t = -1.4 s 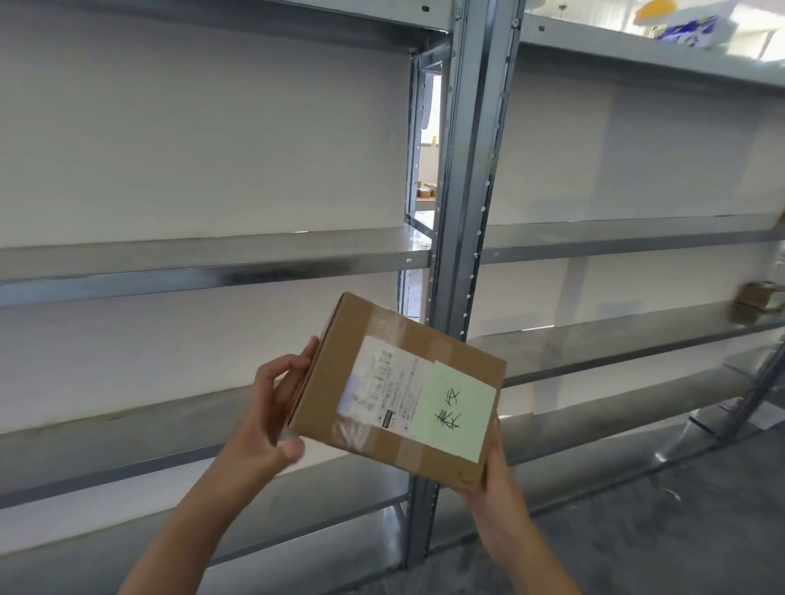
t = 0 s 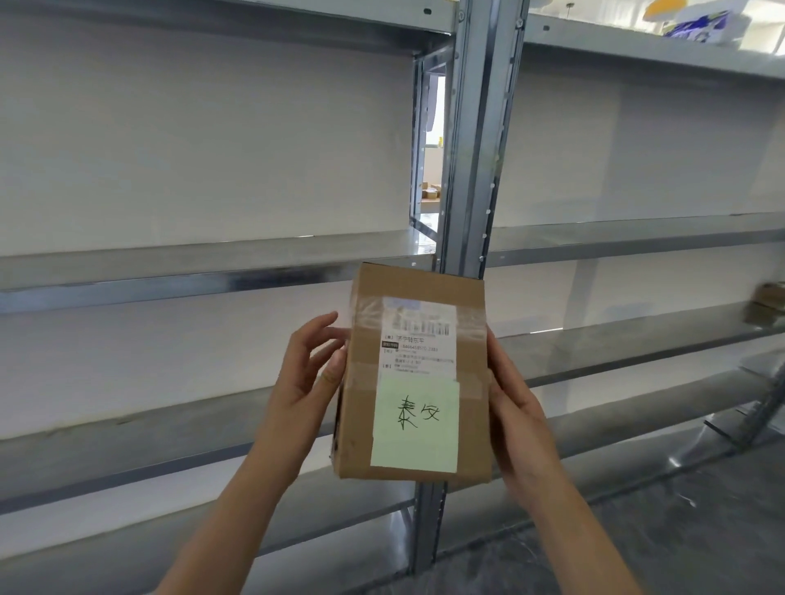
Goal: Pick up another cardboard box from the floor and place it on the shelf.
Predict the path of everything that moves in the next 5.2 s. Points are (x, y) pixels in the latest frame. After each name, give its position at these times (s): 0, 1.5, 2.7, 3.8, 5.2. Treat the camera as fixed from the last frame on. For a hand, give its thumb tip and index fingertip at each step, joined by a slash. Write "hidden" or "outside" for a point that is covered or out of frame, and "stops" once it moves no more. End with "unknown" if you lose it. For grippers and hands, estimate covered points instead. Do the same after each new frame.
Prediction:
right hand: (486, 365)/(484, 328) outside outside unknown

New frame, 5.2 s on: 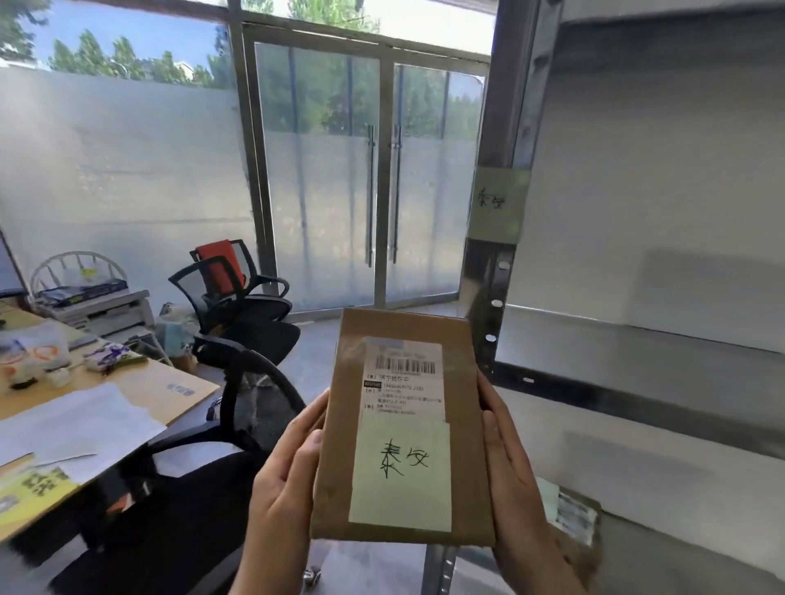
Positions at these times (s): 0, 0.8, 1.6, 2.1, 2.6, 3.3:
cardboard box with green note and shipping label: (405, 427) (455, 441) (583, 430) (673, 371) (660, 316) (620, 333)
left hand: (317, 434)/(336, 396) (366, 428)/(393, 397) (471, 407)/(495, 375) (546, 345)/(573, 330) (563, 285)/(599, 285) (550, 298)/(563, 308)
right hand: (484, 409)/(473, 366) (562, 437)/(552, 384) (736, 432)/(719, 366) outside (756, 272)/(732, 250) (686, 297)/(659, 294)

